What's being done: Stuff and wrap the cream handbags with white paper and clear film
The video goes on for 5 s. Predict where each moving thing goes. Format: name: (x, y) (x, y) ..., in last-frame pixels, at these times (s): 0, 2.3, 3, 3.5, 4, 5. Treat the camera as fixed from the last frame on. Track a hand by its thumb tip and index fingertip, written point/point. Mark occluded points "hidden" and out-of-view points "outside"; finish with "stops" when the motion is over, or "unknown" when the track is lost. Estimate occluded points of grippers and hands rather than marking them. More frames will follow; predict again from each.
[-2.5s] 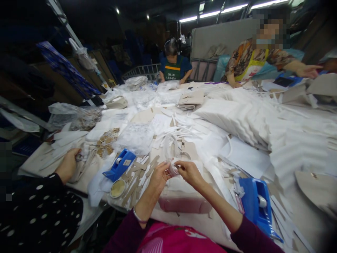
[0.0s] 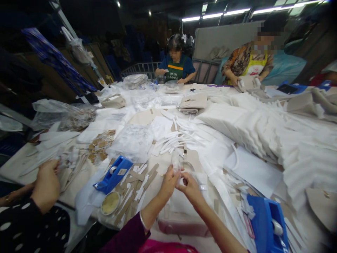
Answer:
left hand: (180, 170)/(182, 168) (181, 173)/(176, 171) (169, 187)/(164, 184) (175, 178)/(177, 180) (177, 183)/(178, 185) (175, 194)/(177, 194)

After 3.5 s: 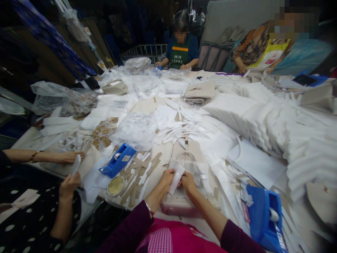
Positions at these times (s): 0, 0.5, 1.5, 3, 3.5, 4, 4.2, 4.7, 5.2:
cream handbag with film-wrapped strap: (186, 184) (187, 185) (184, 189) (184, 186) (185, 186) (187, 189) (188, 191) (190, 193) (188, 196)
brown cardboard strip: hidden hidden hidden (139, 161) (140, 158) (157, 155) hidden hidden hidden
left hand: (178, 168)/(181, 169) (180, 172)/(181, 173) (179, 182)/(179, 182) stops

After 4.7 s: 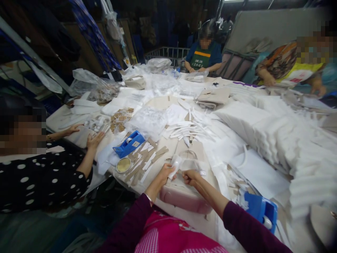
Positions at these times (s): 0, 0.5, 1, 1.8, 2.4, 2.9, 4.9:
left hand: (176, 167)/(173, 166) (176, 169)/(176, 172) stops

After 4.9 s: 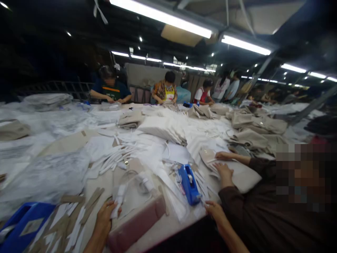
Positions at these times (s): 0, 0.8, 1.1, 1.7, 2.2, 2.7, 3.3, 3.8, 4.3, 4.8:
cream handbag with film-wrapped strap: (137, 204) (136, 204) (133, 206) (131, 210) (132, 211) (131, 212) (130, 204) (134, 199) stops
left hand: (118, 203)/(113, 203) (119, 203)/(114, 202) (117, 203)/(111, 204) (116, 206)/(109, 204) (116, 207)/(108, 204) (116, 207)/(106, 203) (115, 204)/(109, 203) (120, 200)/(112, 199) stops

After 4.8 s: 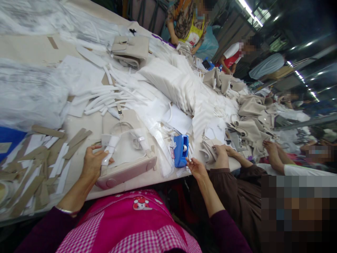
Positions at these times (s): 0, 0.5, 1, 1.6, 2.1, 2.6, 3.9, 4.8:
left hand: (111, 152)/(101, 147) (111, 152)/(101, 148) (111, 152)/(101, 147) (112, 152)/(102, 148) (112, 152)/(104, 148) (113, 152)/(104, 148) (104, 156)/(104, 152) (103, 154)/(106, 150)
right hand: (192, 160)/(194, 160) (193, 165)/(195, 167) (192, 169)/(194, 171) (187, 173)/(187, 174) (192, 173)/(188, 171) (189, 170)/(188, 172) (105, 153)/(109, 156) (111, 152)/(114, 146)

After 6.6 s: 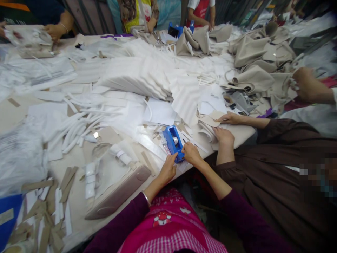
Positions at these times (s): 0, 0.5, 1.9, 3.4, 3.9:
left hand: (175, 168)/(179, 154) (179, 155)/(182, 155) (182, 152)/(182, 153) (178, 153)/(181, 154) (178, 153)/(181, 153)

